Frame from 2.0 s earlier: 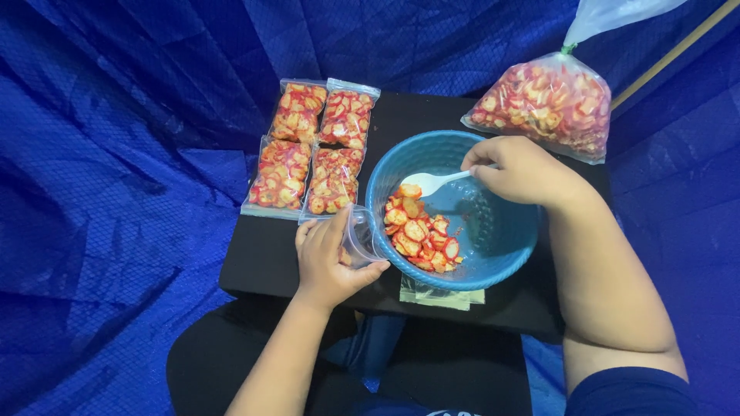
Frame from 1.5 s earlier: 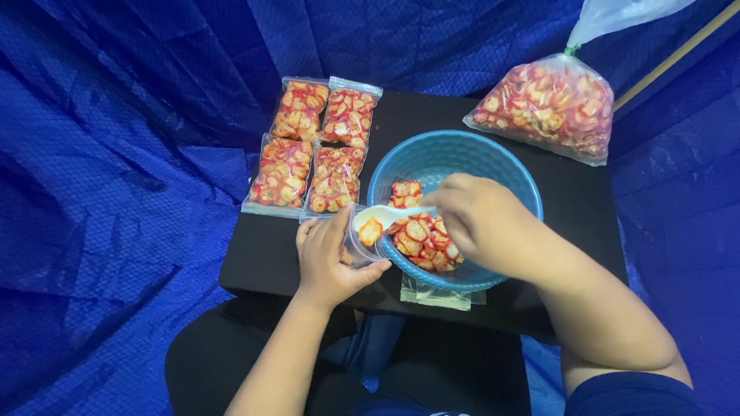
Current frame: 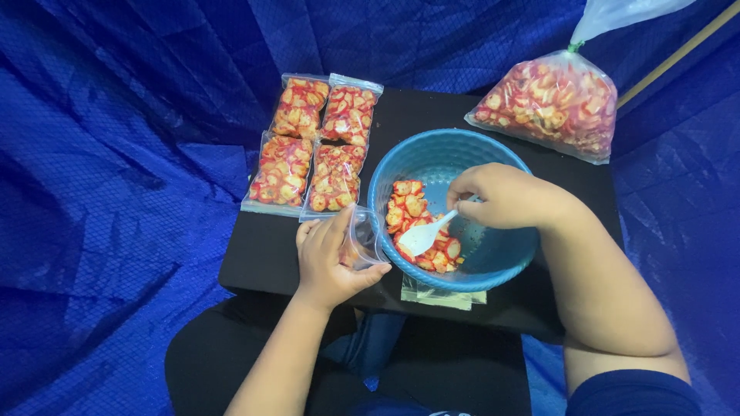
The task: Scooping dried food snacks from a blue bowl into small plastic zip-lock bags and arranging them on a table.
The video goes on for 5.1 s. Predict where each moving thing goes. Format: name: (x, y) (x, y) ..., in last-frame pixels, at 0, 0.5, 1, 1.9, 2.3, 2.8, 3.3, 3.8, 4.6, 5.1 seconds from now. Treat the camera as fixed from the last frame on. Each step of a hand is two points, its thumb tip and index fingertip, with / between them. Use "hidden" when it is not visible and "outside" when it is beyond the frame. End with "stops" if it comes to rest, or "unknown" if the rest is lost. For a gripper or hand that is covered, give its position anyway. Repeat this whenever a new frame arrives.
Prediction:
white plastic spoon: (430, 231) (432, 230) (427, 211) (420, 209) (436, 220) (436, 237) (430, 225) (414, 209) (411, 194) (449, 213)
right hand: (461, 203)/(457, 209) (464, 201)/(460, 209) (469, 191)/(464, 198) (458, 198)/(461, 197) (467, 203)/(472, 203) (466, 208)/(466, 213) (464, 200)/(463, 209) (457, 194)/(450, 196) (460, 192)/(455, 183) (482, 197)/(487, 197)

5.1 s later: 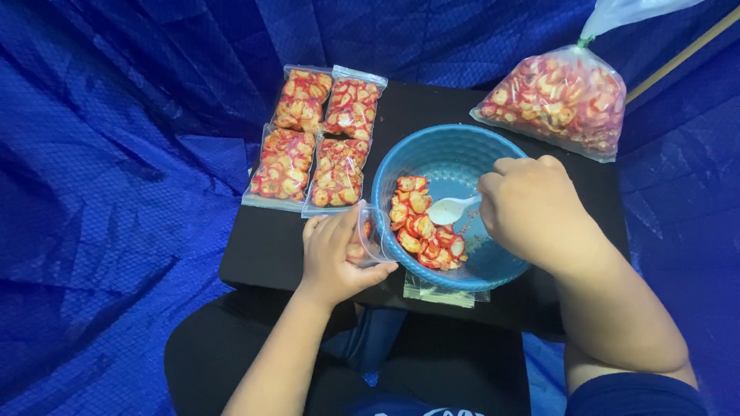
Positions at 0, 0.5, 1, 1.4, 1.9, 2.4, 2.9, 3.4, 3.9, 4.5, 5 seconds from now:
white plastic spoon: (453, 208) (450, 214) (457, 215) (430, 199) (396, 208) (416, 192) (438, 213) (439, 210) (436, 211) (415, 191) (445, 213)
left hand: (401, 268)/(365, 202) (399, 268)/(363, 202) (398, 269)/(363, 203) (399, 268)/(366, 206) (397, 269)/(360, 202) (394, 275)/(350, 206) (395, 274)/(357, 209) stops
right hand: (489, 192)/(493, 192) (484, 193)/(485, 191) (488, 190)/(488, 195) (476, 182)/(471, 184) (447, 208)/(441, 197) (467, 187)/(464, 180) (472, 198)/(475, 198) (474, 191)/(473, 191) (482, 187)/(479, 196) (460, 189)/(458, 184) (474, 196)/(485, 203)

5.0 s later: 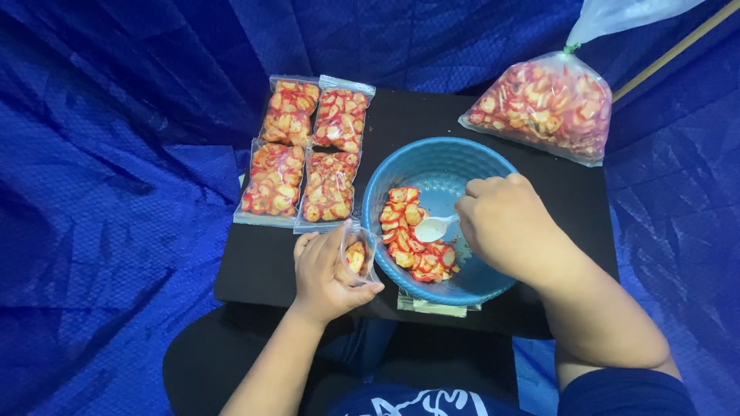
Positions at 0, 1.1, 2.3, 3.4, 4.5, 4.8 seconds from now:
white plastic spoon: (436, 226) (448, 217) (386, 224) (455, 210) (432, 232) (430, 229)
blue plastic bowl: (449, 221) (449, 221) (449, 221) (449, 221) (434, 231) (433, 231)
right hand: (463, 209)/(475, 216) (476, 203)/(481, 205) (434, 219)/(426, 209) (484, 191)/(486, 188) (459, 214)/(462, 210) (457, 209)/(458, 209)

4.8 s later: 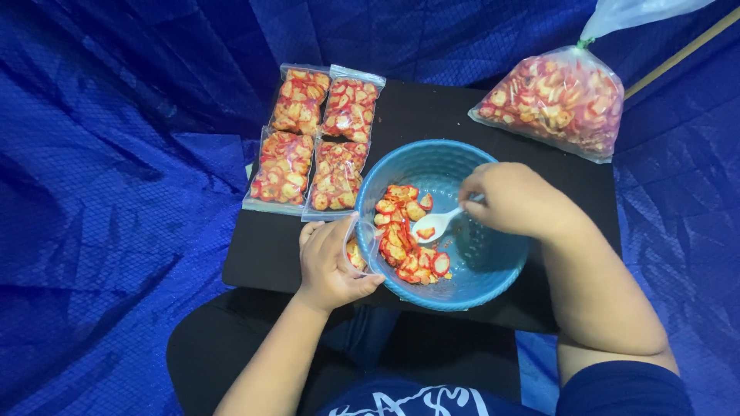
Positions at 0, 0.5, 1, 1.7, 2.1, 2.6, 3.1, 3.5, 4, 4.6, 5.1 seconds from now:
white plastic spoon: (438, 222) (391, 218) (423, 198) (434, 225) (412, 207) (417, 207) (430, 233) (436, 225) (386, 222) (442, 216) (426, 237)
right hand: (466, 203)/(467, 202) (437, 212)/(434, 207) (464, 193)/(465, 188) (465, 208)/(466, 207) (457, 195)/(451, 195) (459, 196)/(461, 195) (458, 217)/(460, 218) (469, 200)/(469, 205) (436, 208)/(426, 203) (479, 203)/(483, 203) (451, 219)/(452, 219)

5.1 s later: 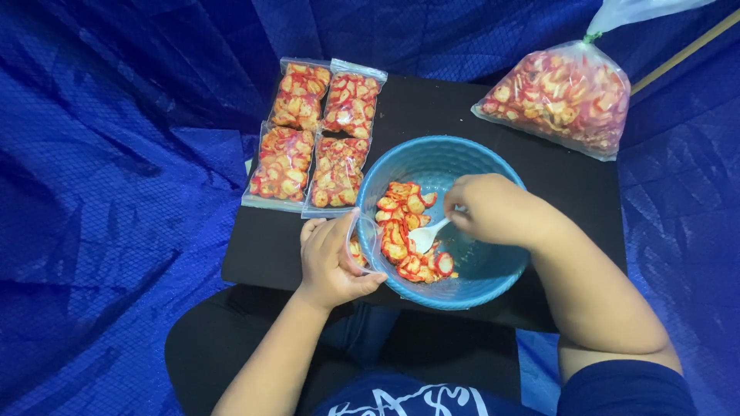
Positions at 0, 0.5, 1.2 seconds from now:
white plastic spoon: (428, 235) (436, 217) (401, 200)
small open clear zip-lock bag: (362, 246) (363, 246) (331, 244)
left hand: (396, 279)/(359, 207) (396, 279)/(360, 208) (346, 281)/(345, 214)
right hand: (453, 216)/(454, 217) (473, 192)/(473, 200) (461, 195)/(450, 185)

